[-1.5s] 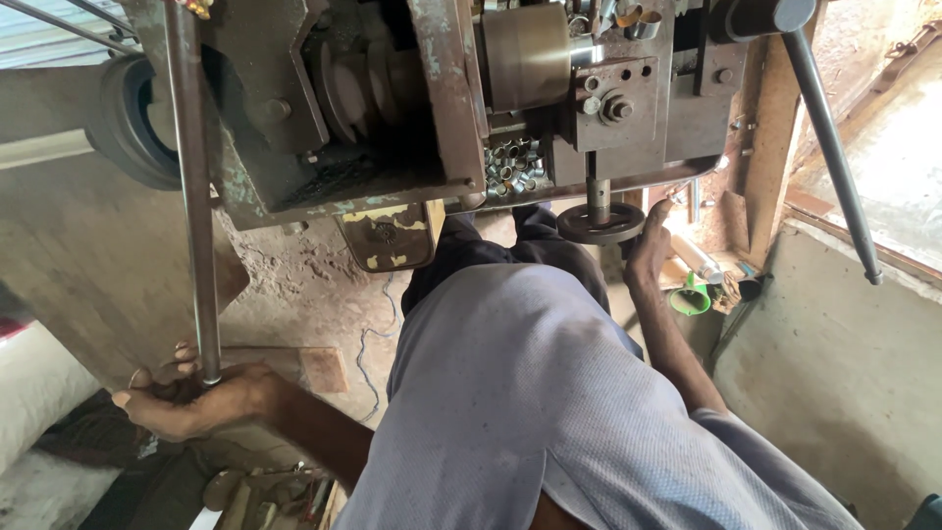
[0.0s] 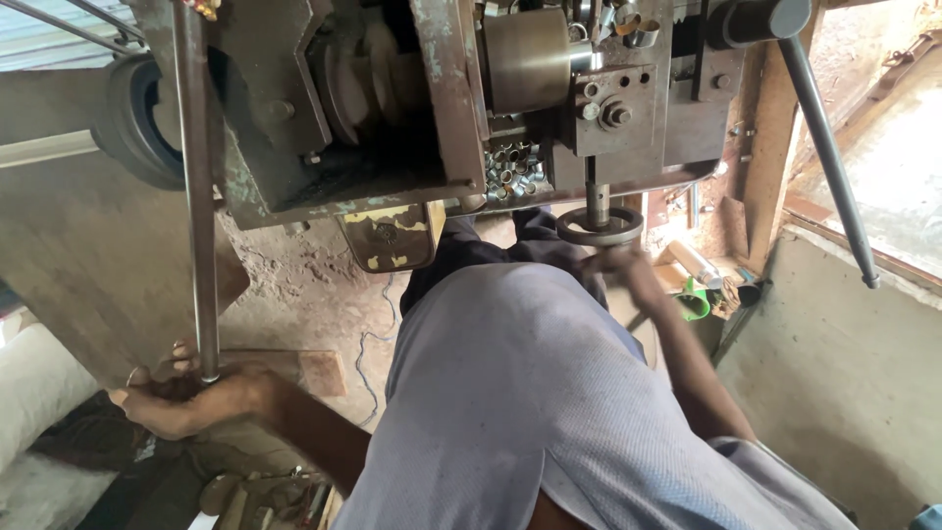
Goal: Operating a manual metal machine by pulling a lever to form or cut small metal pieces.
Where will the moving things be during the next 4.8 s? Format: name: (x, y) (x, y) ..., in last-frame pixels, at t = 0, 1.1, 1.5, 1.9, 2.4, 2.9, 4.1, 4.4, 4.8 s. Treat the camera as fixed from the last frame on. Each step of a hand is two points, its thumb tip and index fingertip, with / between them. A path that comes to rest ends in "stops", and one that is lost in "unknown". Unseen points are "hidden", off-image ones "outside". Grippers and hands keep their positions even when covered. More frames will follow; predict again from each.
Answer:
long steel lever: (199, 188) (201, 195) (200, 192) (206, 197) (198, 196) (201, 200) (197, 202) (216, 200) (200, 199)
left hand: (127, 408)/(144, 365) (137, 418)/(146, 373) (145, 411)/(96, 420) (197, 375)/(149, 409) (162, 409)/(122, 383) (146, 425)/(141, 379) (180, 409)/(132, 401) (201, 360)/(151, 408) (131, 417)/(139, 376)
right hand: (607, 259)/(585, 266) (674, 213)/(630, 246) (599, 227)/(595, 228) (569, 234)/(577, 232) (608, 251)/(596, 242) (661, 220)/(619, 218) (574, 256)/(556, 248) (600, 237)/(587, 229) (619, 231)/(615, 218)

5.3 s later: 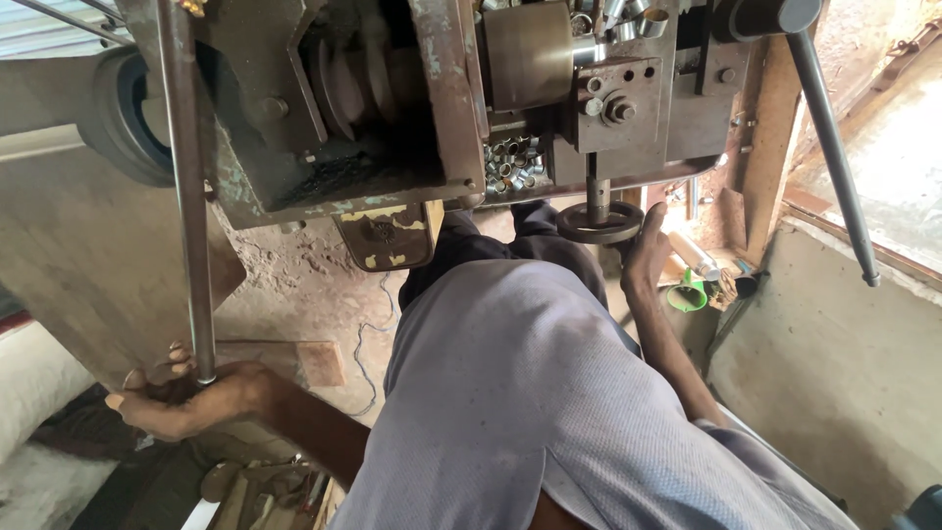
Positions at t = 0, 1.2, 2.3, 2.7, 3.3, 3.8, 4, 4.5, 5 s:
left hand: (161, 410)/(131, 388) (179, 375)/(122, 409) (147, 407)/(117, 392) (126, 415)/(144, 375) (145, 401)/(122, 393) (189, 360)/(137, 401) (167, 384)/(119, 395) (167, 372)/(117, 401) (116, 410)/(140, 371)
right hand: (669, 209)/(623, 210) (568, 232)/(559, 229) (658, 213)/(618, 212) (670, 206)/(623, 221) (628, 224)/(611, 231) (584, 226)/(585, 219) (569, 250)/(562, 244) (627, 227)/(595, 248) (669, 207)/(621, 227)

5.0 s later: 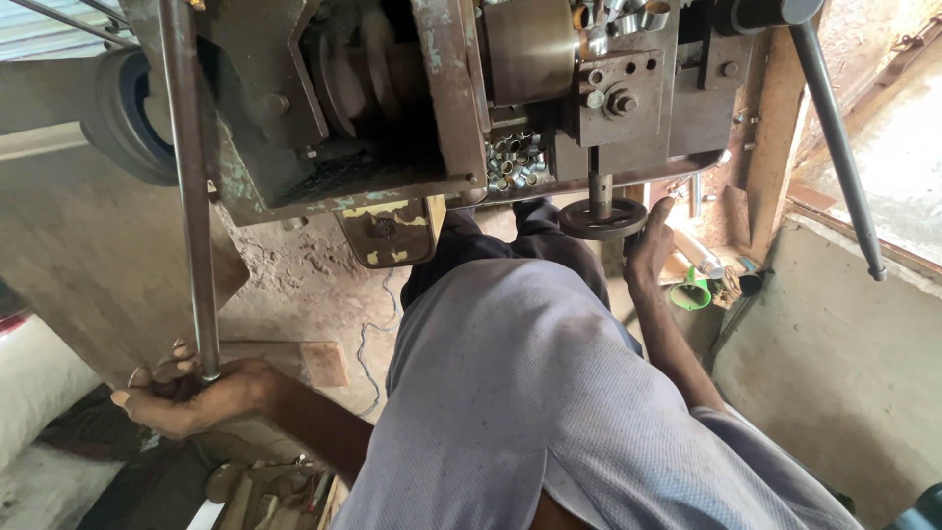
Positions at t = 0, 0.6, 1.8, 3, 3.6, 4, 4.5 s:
left hand: (117, 407)/(140, 368) (126, 409)/(145, 372) (142, 408)/(129, 376) (122, 407)/(138, 369) (116, 406)/(135, 368) (119, 405)/(138, 366) (112, 403)/(139, 364)
right hand: (671, 203)/(623, 223) (619, 224)/(611, 231) (617, 221)/(594, 234) (631, 230)/(618, 228) (562, 237)/(562, 232) (579, 245)/(574, 214) (670, 201)/(623, 211)

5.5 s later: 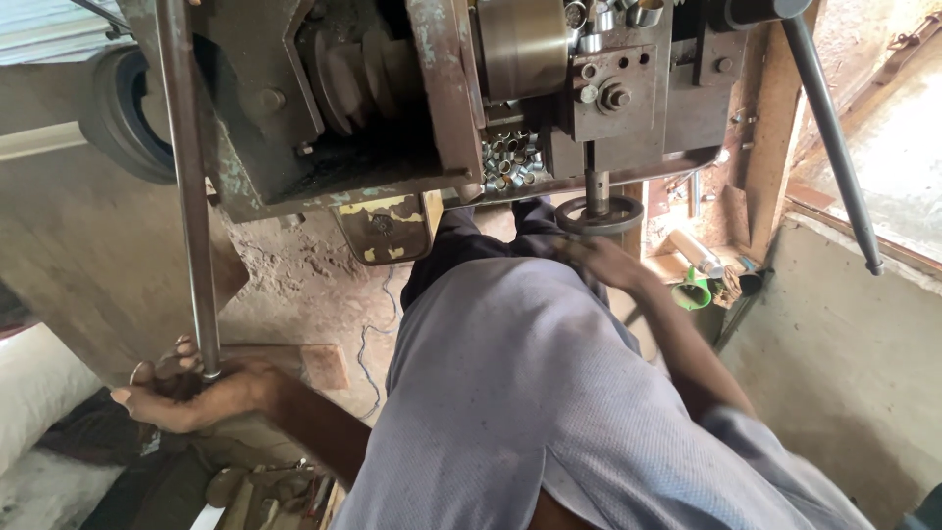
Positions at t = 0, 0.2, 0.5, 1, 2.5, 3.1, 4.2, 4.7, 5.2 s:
left hand: (178, 391)/(125, 388) (198, 365)/(148, 395) (111, 392)/(139, 355) (149, 402)/(132, 369) (195, 354)/(144, 394) (119, 400)/(135, 361) (121, 403)/(148, 366) (177, 366)/(129, 392) (118, 395)/(138, 361)
right hand: (566, 244)/(564, 247) (595, 228)/(580, 215) (574, 242)/(565, 242) (623, 222)/(598, 235) (573, 231)/(567, 211) (602, 220)/(603, 213) (620, 216)/(600, 244) (589, 244)/(587, 246) (549, 238)/(551, 238)

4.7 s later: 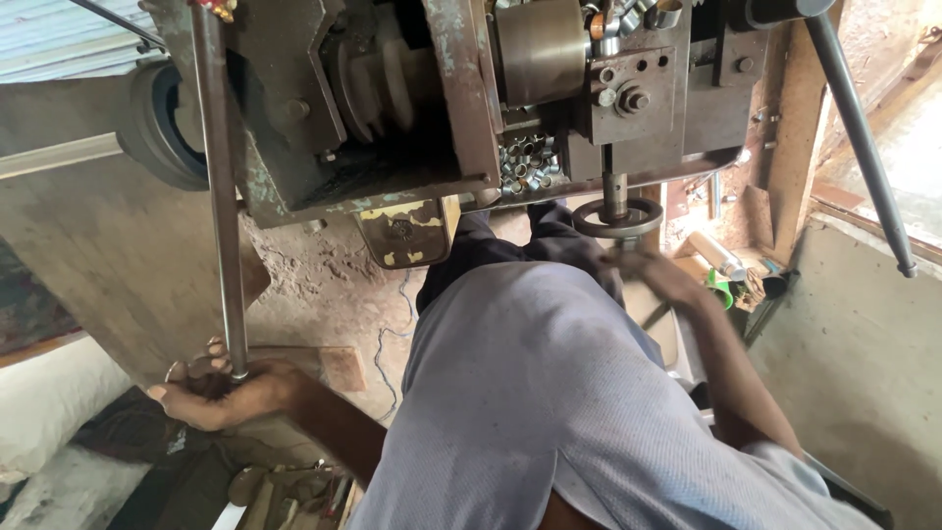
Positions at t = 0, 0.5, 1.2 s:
left hand: (207, 366)/(162, 390) (152, 392)/(171, 360) (150, 399)/(172, 363)
right hand: (609, 247)/(607, 249) (568, 241)/(571, 240) (685, 208)/(636, 212)

